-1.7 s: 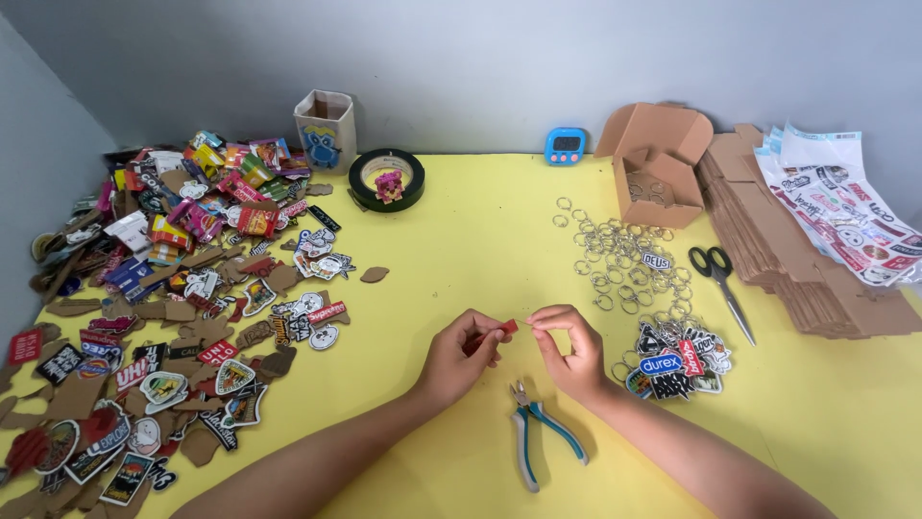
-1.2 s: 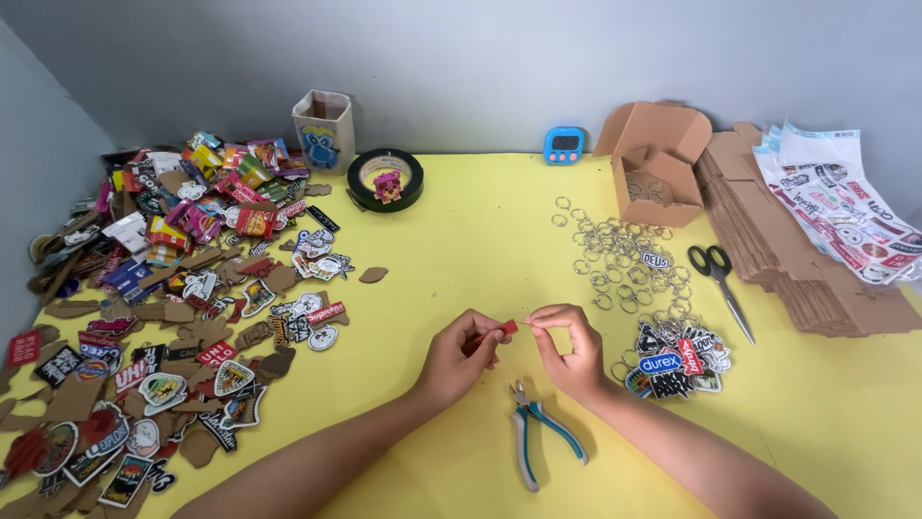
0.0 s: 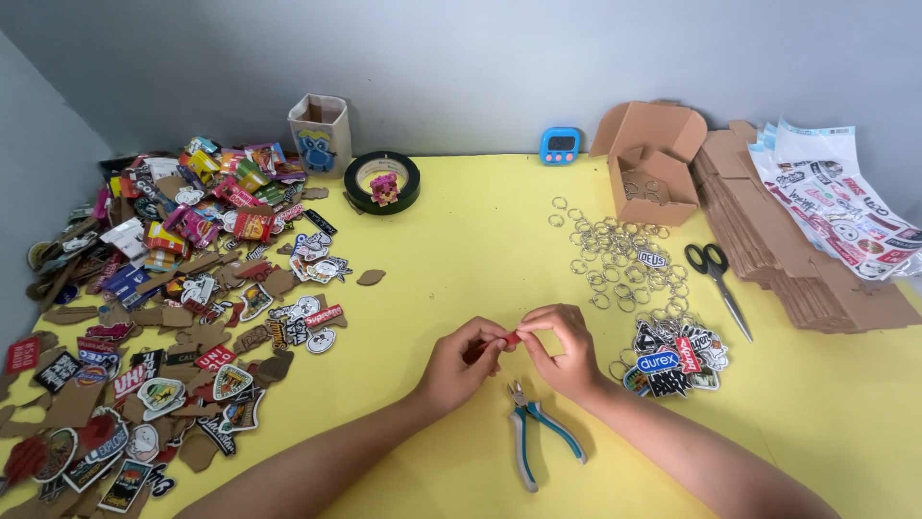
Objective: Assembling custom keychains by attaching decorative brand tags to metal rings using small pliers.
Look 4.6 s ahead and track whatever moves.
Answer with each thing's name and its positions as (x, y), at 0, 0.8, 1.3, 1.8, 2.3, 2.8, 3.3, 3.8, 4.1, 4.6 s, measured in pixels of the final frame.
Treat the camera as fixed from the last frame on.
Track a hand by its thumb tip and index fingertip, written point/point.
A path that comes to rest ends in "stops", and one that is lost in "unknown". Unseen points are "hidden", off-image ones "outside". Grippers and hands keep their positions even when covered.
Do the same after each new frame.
left hand: (504, 343)/(509, 336) (507, 351)/(502, 348) (503, 350)/(499, 347) (502, 345)/(497, 344) (501, 345)/(497, 343) (499, 343)/(495, 343) (502, 353)/(500, 349) (501, 347)/(497, 344) (499, 340)/(493, 341) (493, 327)/(491, 325)
right hand: (525, 330)/(521, 331) (520, 336)/(522, 339) (521, 329)/(526, 332) (521, 326)/(524, 328) (522, 329)/(526, 328) (513, 338)/(519, 338) (513, 338)/(519, 338) (514, 337)/(512, 335) (551, 328)/(542, 331) (526, 349)/(521, 347)

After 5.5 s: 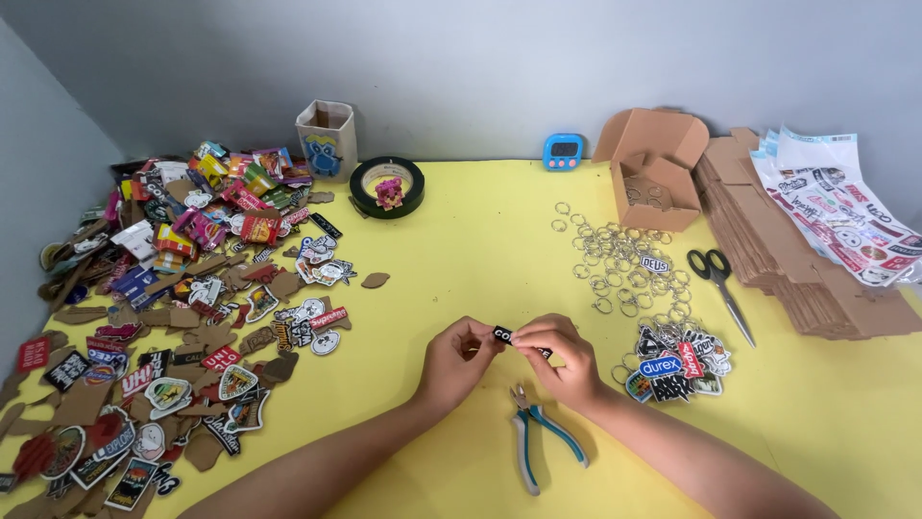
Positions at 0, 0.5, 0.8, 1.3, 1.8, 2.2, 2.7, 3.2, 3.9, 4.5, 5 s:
left hand: (492, 337)/(497, 334) (495, 345)/(496, 343) (499, 349)/(498, 345) (496, 351)/(492, 352) (500, 353)/(494, 363) (501, 353)/(495, 363) (499, 351)/(493, 361) (497, 350)/(488, 362) (491, 341)/(489, 348) (489, 329)/(487, 335) (500, 341)/(494, 344)
right hand: (520, 346)/(513, 345) (521, 341)/(514, 340) (510, 346)/(506, 346) (513, 341)/(516, 342) (509, 346)/(515, 345) (508, 346)/(512, 345) (510, 345)/(508, 345) (507, 348)/(509, 347) (538, 346)/(538, 348) (525, 354)/(526, 354) (526, 344)/(527, 347)

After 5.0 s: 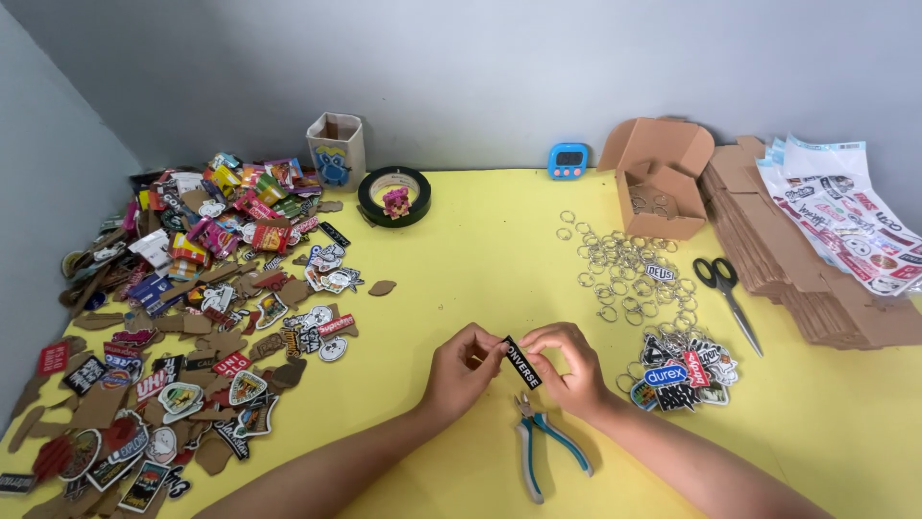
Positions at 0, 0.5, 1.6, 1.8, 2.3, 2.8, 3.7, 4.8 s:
black Converse tag with red back: (520, 363) (502, 343) (537, 373) stops
metal key ring with chain: hidden hidden hidden hidden (647, 295) (645, 280) (534, 361) (513, 354)
left hand: (504, 349)/(499, 352) (480, 329)/(479, 330) (512, 374)/(513, 361) (513, 371)/(514, 359) (510, 372)/(514, 362) (509, 371)/(514, 361) (532, 381)/(529, 371) (506, 352)/(512, 351)
right hand: (530, 352)/(531, 354) (558, 336)/(554, 335) (649, 301)/(644, 294) (674, 280)/(669, 268) (654, 300)/(651, 293) (650, 288)/(645, 280) (540, 357)/(538, 358) (523, 414)/(549, 386)

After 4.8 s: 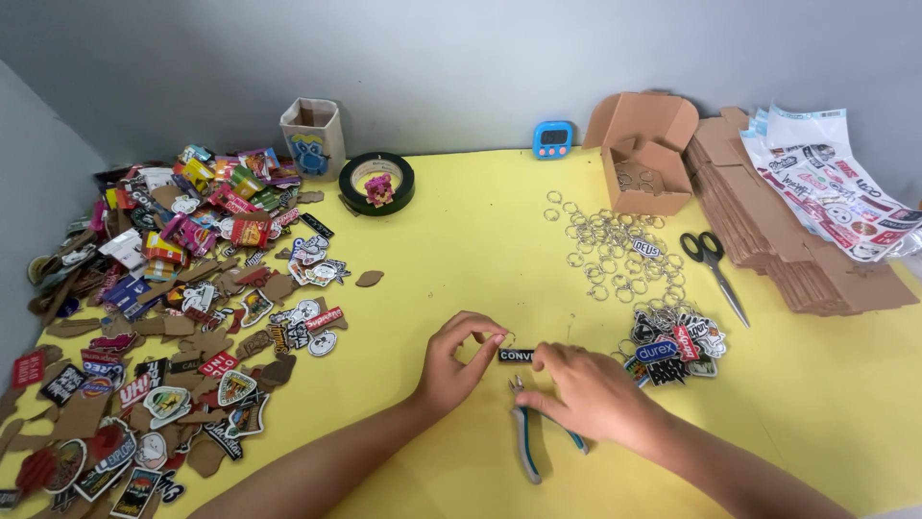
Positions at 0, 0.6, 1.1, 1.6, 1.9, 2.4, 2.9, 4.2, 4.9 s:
blue and grey pliers: (532, 418) (538, 417) (557, 348) (544, 360) (543, 360) (547, 361) stops
metal key ring with chain: (506, 339) (497, 328) (499, 330) (512, 345) (512, 349) (515, 350) (516, 351) (512, 357) (507, 354)
left hand: (499, 337)/(504, 336) (493, 330)/(499, 326) (498, 333)/(502, 324) (508, 345)/(509, 336) (509, 349)/(512, 340) (513, 353)/(515, 344) (511, 352)/(514, 345) (512, 355)/(515, 358) (511, 355)/(519, 359)
right hand: (518, 397)/(542, 369) (531, 448)/(540, 400) (551, 355)/(538, 345) (530, 369)/(536, 352) (528, 371)/(538, 363) (536, 372)/(546, 365) (535, 376)/(549, 369) (555, 375)/(552, 351) (551, 373)/(546, 358)

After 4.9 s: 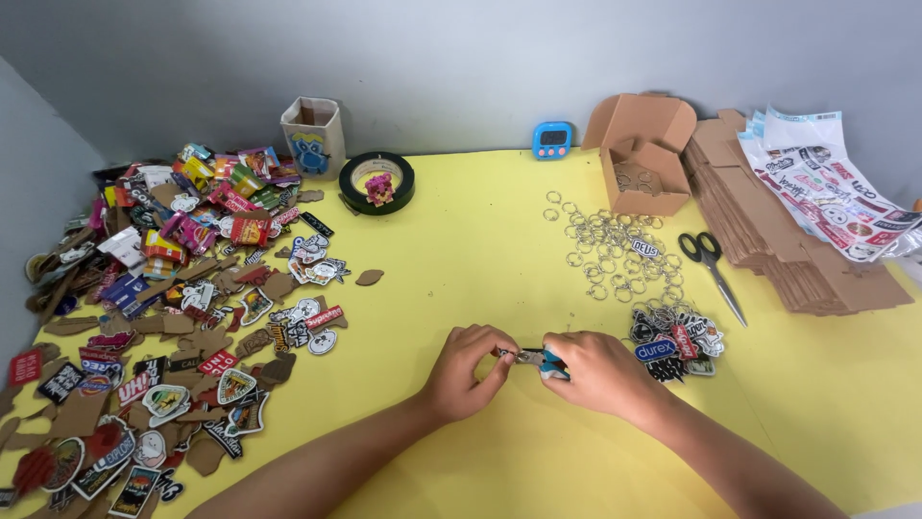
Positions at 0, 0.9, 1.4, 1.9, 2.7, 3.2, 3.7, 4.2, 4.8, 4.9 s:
blue and grey pliers: (553, 363) (546, 368) (546, 366) (552, 380) (542, 415) stops
metal key ring with chain: (507, 353) (508, 370) (506, 372) (505, 364) (520, 372) (517, 355) (525, 368) (523, 361) (512, 351) (512, 351)
left hand: (511, 354)/(519, 358) (505, 360)/(501, 375) (505, 365)/(498, 379) (499, 351)/(498, 370) (514, 361)/(512, 374) (508, 348)/(502, 343) (520, 370)/(524, 341) (520, 365)/(517, 333) (512, 352)/(503, 334) (512, 352)/(503, 335)
right hand: (550, 372)/(546, 357) (540, 379)/(531, 353) (543, 365)/(535, 351) (542, 392)/(538, 364) (520, 365)/(516, 358) (527, 356)/(527, 355) (523, 372)/(529, 367) (522, 370)/(528, 364) (522, 349)/(518, 345) (522, 349)/(517, 348)

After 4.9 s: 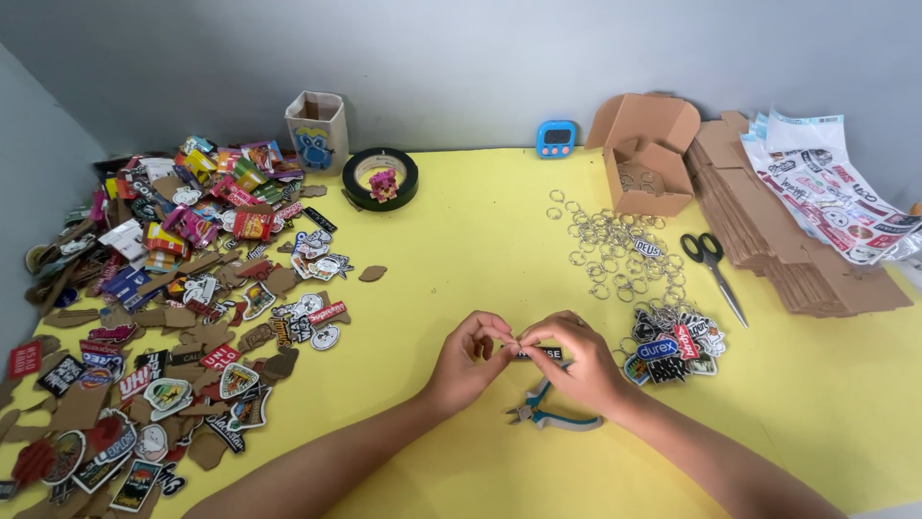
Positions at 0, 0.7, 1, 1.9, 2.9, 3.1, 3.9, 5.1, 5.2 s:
black Converse tag with red back: (534, 353) (534, 353) (534, 353) (532, 350) (508, 344) (508, 345) (508, 347) stops

